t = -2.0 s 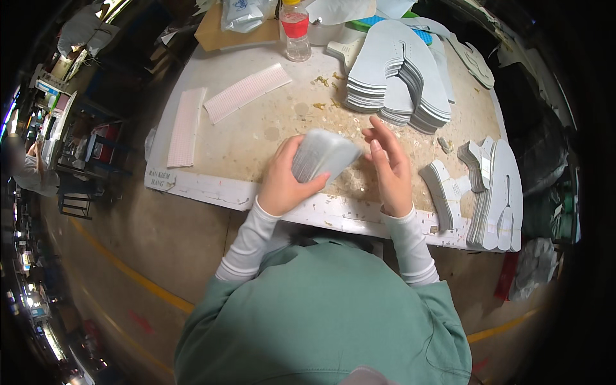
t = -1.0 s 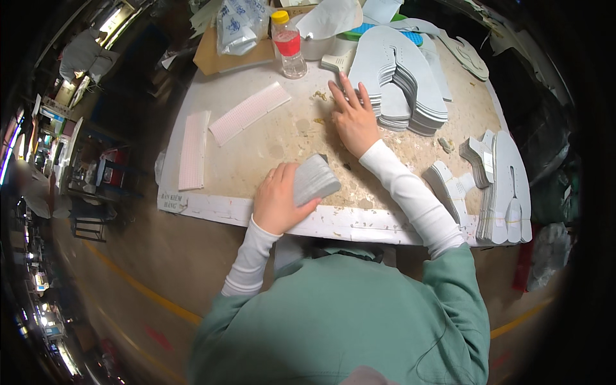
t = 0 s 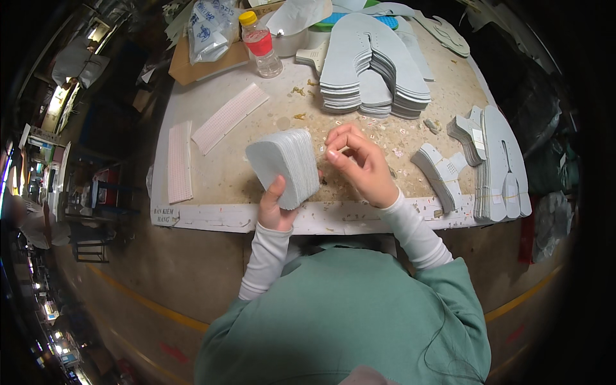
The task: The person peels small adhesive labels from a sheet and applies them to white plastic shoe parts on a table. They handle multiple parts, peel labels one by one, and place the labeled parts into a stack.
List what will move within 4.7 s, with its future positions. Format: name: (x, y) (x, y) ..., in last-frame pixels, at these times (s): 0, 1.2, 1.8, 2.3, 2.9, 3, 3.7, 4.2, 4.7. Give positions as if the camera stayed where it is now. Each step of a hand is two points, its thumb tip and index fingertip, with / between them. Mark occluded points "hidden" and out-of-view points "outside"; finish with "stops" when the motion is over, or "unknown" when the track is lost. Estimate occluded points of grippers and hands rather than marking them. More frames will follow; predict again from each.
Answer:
stack of small rounded white shoe pieces: (285, 167) (286, 155) (338, 193) (452, 163) stops
stack of large U-shaped white shoe uppers: (372, 60) (372, 60) (372, 60) (372, 60) (372, 60) (372, 60) (369, 54) (370, 49) (365, 40)
thin yellow rubber band: (327, 150) (287, 161) (387, 158) (458, 161) stops
left hand: (274, 175)/(289, 153) (292, 168)/(296, 144) (336, 210)/(327, 175) (342, 194)/(344, 181) (360, 178)/(360, 161) (364, 164)/(364, 144) (395, 78)/(398, 89) (395, 48)/(401, 52) (397, 42)/(403, 46)
right hand: (329, 157)/(327, 158) (425, 145)/(369, 115) (339, 208)/(340, 182) (461, 154)/(459, 147) (408, 116)/(394, 65) (406, 113)/(390, 64) (412, 87)/(401, 56) (411, 28)/(405, 39) (376, 16)/(371, 24)

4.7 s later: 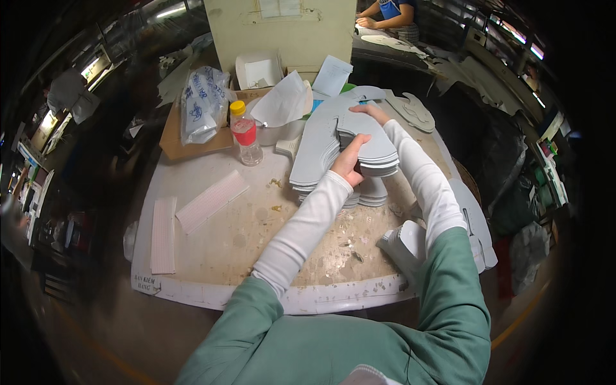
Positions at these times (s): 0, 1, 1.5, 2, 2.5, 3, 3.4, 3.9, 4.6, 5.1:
stack of large U-shaped white shoe uppers: (339, 135) (278, 280) (298, 279) (256, 254) (259, 234) stops
sheet of small pink labels: (212, 200) (212, 200) (212, 200) (212, 200) (198, 189) (192, 309) (244, 290) (312, 286) (313, 285) (305, 289)
left hand: (368, 134)/(373, 136) (336, 329)/(322, 282) (273, 331)/(281, 300) (196, 248)/(197, 229) (179, 196)/(177, 189) (181, 298)/(197, 296) (204, 298)/(211, 291) (284, 276)/(288, 271) (287, 276)/(287, 264) (286, 275)/(285, 271)
right hand: (351, 105)/(346, 113) (343, 197)/(330, 145) (361, 257)/(370, 232) (329, 239)/(332, 223) (346, 260)/(345, 243) (298, 279)/(269, 255) (279, 257)/(257, 235) (335, 255)/(332, 246) (339, 258)/(339, 255) (334, 258)/(335, 253)

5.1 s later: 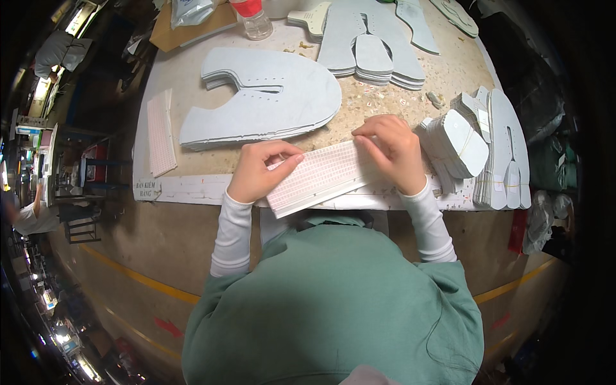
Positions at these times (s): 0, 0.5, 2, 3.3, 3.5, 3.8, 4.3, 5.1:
stack of large U-shaped white shoe uppers: (262, 97) (262, 97) (262, 97) (240, 93) stops
narrow strip of adhesive labels: hidden hidden hidden hidden (343, 74) (321, 77) (331, 78) (348, 81)
left hand: (300, 160)/(299, 156) (299, 161)/(297, 160) (305, 167)/(304, 165) (308, 116)/(307, 85) (292, 102)/(303, 77) (311, 123)/(304, 93) (307, 124)/(305, 99) (299, 121)/(301, 95)
right hand: (359, 142)/(360, 136) (347, 155)/(348, 147) (338, 165)/(320, 137) (330, 72)/(331, 68) (339, 78)/(338, 74) (325, 90)/(323, 85) (322, 96)/(319, 87) (339, 81)/(341, 74)

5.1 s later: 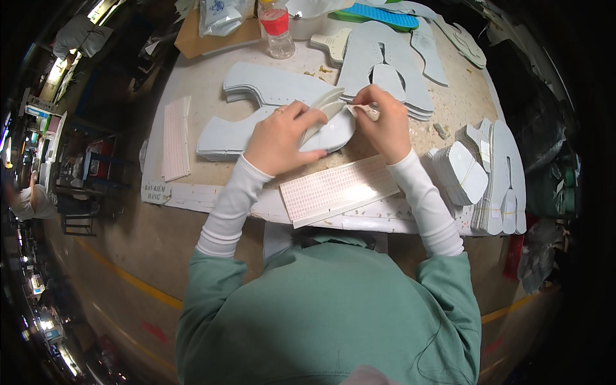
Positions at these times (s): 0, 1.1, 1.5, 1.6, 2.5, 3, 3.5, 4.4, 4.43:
sheet of small pink labels: (339, 191) (339, 191) (339, 191) (339, 191) (339, 191) (339, 191) (329, 195) stops
narrow strip of adhesive labels: (364, 109) (342, 117) (356, 115) (340, 119) (362, 122) (376, 124) hidden hidden hidden
left hand: (315, 143)/(320, 118) (316, 139)/(315, 122) (306, 131)/(306, 118) (302, 122)/(306, 110) (309, 140)/(312, 124) (284, 113)/(281, 104) (189, 114)/(187, 115) (302, 182)/(302, 171) (307, 185)/(307, 176)
right hand: (355, 108)/(358, 102) (336, 119)/(340, 110) (344, 122)/(345, 110) (337, 127)/(335, 115) (334, 126)/(331, 122) (362, 125)/(361, 118) (337, 179)/(335, 167) (346, 171)/(349, 168) (347, 172)/(350, 168)

